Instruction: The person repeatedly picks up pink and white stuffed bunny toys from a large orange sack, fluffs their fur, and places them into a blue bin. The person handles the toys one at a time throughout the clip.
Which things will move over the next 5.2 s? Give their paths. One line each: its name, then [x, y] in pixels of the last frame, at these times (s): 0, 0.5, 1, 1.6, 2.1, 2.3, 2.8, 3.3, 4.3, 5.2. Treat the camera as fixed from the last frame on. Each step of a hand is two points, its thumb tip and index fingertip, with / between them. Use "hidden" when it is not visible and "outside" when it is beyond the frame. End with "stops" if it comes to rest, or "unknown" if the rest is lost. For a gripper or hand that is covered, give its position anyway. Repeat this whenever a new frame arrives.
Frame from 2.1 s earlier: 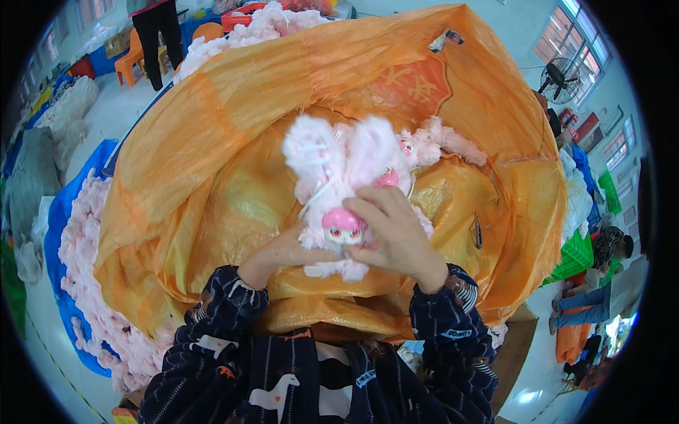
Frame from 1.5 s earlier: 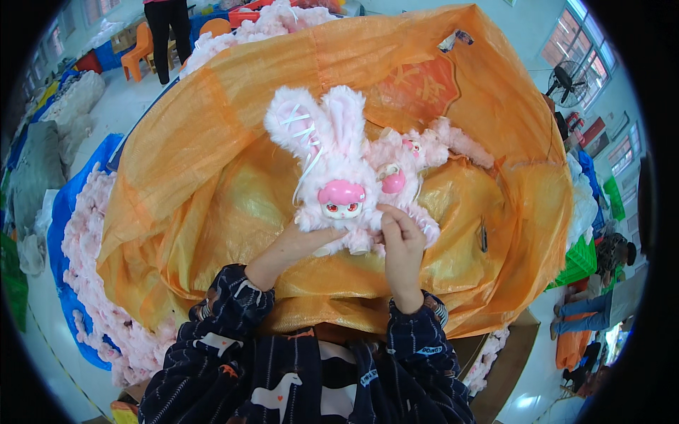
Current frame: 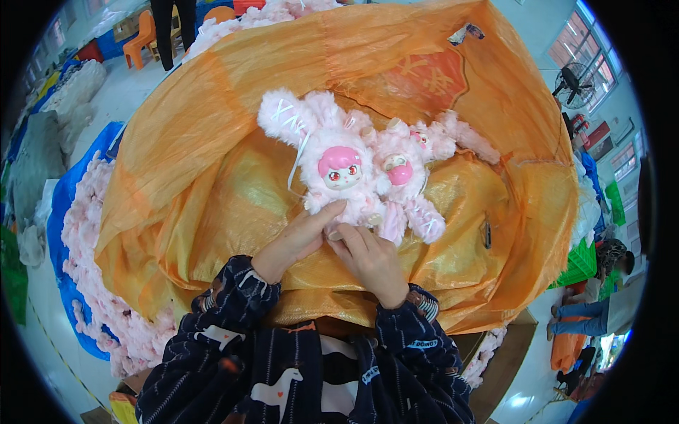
pink plush bunny: [337, 164] [344, 166] [358, 175] [341, 170] [342, 169] [346, 171] [326, 180] [316, 186] hidden hidden
pink plush bunny: [402, 174] [402, 174] [402, 174] [402, 174] [402, 174] [402, 174] [402, 174] [402, 174] [387, 174] [385, 198]
left hand: [342, 205]/[351, 194] [342, 206]/[344, 194] [343, 217]/[343, 201] [334, 215]/[328, 183] [328, 221]/[333, 197] [323, 216]/[327, 183] [321, 195]/[316, 173] [304, 203]/[311, 187] [333, 236]/[338, 217] [380, 193]/[383, 172]
right hand: [340, 241]/[343, 231] [362, 240]/[381, 223] [362, 240]/[378, 221] [339, 253]/[331, 240] [345, 237]/[362, 205] [351, 236]/[375, 203] [335, 258]/[348, 229] [342, 271]/[349, 234] [407, 216]/[411, 202] [423, 186]/[426, 170]

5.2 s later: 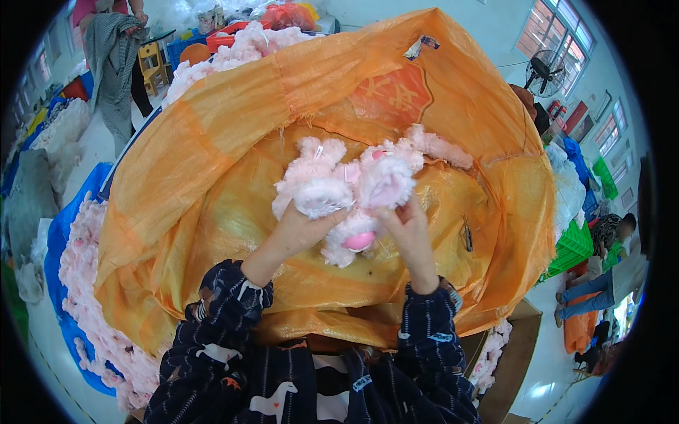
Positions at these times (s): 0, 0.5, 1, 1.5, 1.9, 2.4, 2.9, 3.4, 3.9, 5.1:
pink plush bunny: [353, 217] [363, 210] [346, 212] [334, 199] [334, 199] [342, 206] [337, 199] [310, 189] [323, 194] [309, 189]
left hand: [346, 213]/[346, 194] [343, 257]/[346, 228] [342, 256]/[344, 236] [330, 240]/[333, 222] [331, 241]/[328, 219] [331, 252]/[326, 225] [324, 241]/[316, 217] [311, 231]/[308, 210] [319, 240]/[315, 217] [307, 232]/[315, 218]
right hand: [384, 202]/[387, 185] [393, 187]/[385, 191] [347, 234]/[357, 208] [357, 238]/[356, 236] [365, 233]/[373, 213] [340, 241]/[348, 208] [325, 232]/[343, 204] [345, 264]/[337, 246] [335, 258]/[348, 258] [349, 242]/[332, 237]

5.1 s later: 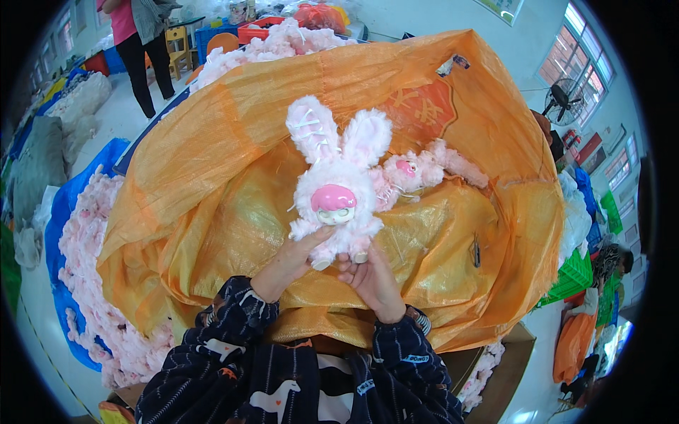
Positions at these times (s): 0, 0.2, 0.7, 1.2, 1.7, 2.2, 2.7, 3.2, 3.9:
pink plush bunny: [335, 189] [346, 193] [323, 203] [317, 208] [236, 210] hidden hidden hidden hidden
pink plush bunny: [315, 188] [315, 188] [315, 188] [315, 188] [315, 188] [335, 177] [347, 185] [385, 213] [371, 217]
left hand: [330, 230]/[338, 218] [331, 233]/[334, 211] [329, 239]/[326, 206] [328, 232]/[312, 201] [205, 232]/[216, 199] [308, 208]/[318, 184] [323, 207]/[317, 186] [348, 258]/[356, 241] [355, 257]/[358, 230]
right hand: [368, 244]/[351, 238] [367, 247]/[354, 240] [348, 264]/[380, 232] [335, 273]/[358, 253] [317, 282]/[327, 245] [333, 223]/[343, 211] [367, 216]/[359, 206] [376, 233]/[391, 208] [364, 246]/[382, 218]

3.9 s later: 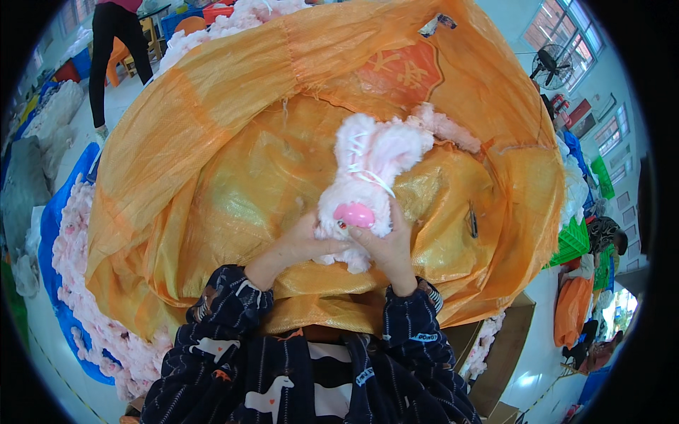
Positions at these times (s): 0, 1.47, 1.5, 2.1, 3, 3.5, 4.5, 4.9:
pink plush bunny: [359, 194] [338, 183] [338, 183] [336, 188] [326, 184] [344, 180] [303, 185] [301, 191]
left hand: [345, 239]/[345, 208] [340, 222]/[339, 203] [340, 222]/[339, 203] [341, 227]/[334, 201] [336, 218]/[328, 193] [333, 229]/[319, 188] [313, 222]/[305, 187] [311, 212]/[297, 189]
right hand: [353, 228]/[370, 194] [370, 223]/[376, 205] [373, 221]/[379, 204] [373, 226]/[374, 211] [360, 222]/[367, 230] [357, 233]/[347, 227] [334, 246]/[345, 216] [328, 259]/[349, 225]

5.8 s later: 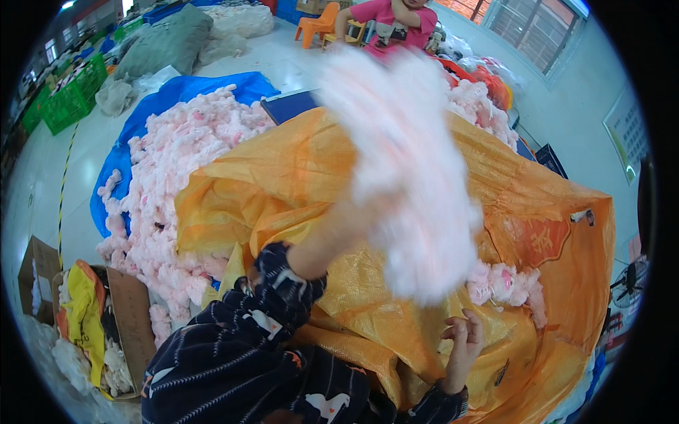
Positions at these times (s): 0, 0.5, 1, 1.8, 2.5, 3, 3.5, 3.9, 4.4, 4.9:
pink plush bunny: [501, 284] [502, 278] [499, 274] [457, 290] [472, 314] [461, 280] [456, 279] [451, 271] [456, 270] [454, 265]
left hand: [384, 196]/[392, 161] [429, 256]/[434, 252] [424, 289]/[429, 278] [448, 296]/[453, 286] [410, 318]/[430, 289] [431, 305]/[438, 295] [423, 308]/[432, 296] [420, 300]/[430, 288] [430, 302]/[439, 290] [429, 298]/[435, 290]
right hand: [457, 322]/[463, 310] [463, 288]/[472, 284] [474, 290]/[480, 286] [477, 315]/[487, 306] [494, 312]/[487, 300] [452, 321]/[458, 312] [456, 324]/[455, 312] [420, 333]/[423, 319] [437, 317]/[442, 319] [411, 314]/[423, 308]

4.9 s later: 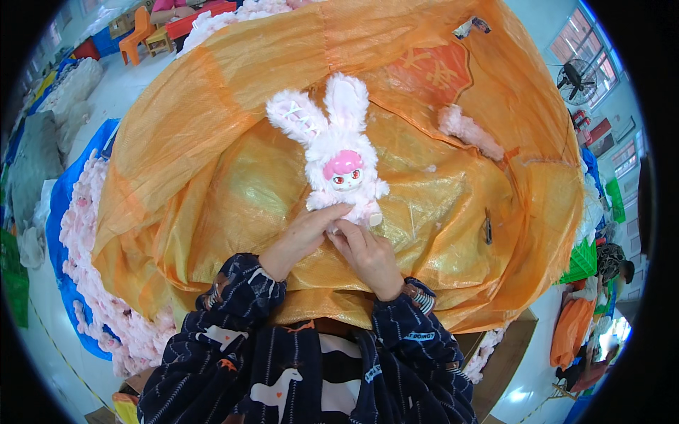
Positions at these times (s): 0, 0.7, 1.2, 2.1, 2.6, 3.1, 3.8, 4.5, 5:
pink plush bunny: [339, 162] [350, 167] [361, 174] [364, 191] [368, 194] [74, 117] hidden hidden hidden
pink plush bunny: [470, 131] [470, 131] [470, 131] [470, 131] [470, 131] [470, 131] [467, 136] [375, 180] [376, 206]
left hand: [345, 208]/[350, 194] [347, 211]/[347, 198] [352, 216]/[346, 198] [356, 233]/[361, 215] [358, 234]/[363, 210] [121, 154]/[124, 119] [336, 193]/[342, 186] [330, 204]/[354, 198] [362, 258]/[369, 221]
right hand: [337, 237]/[342, 224] [351, 220]/[354, 231] [335, 239]/[348, 238] [376, 228]/[380, 192] [356, 221]/[379, 193] [445, 162]/[450, 156] [459, 124]/[460, 125] [393, 226]/[392, 209] [413, 210]/[412, 205]

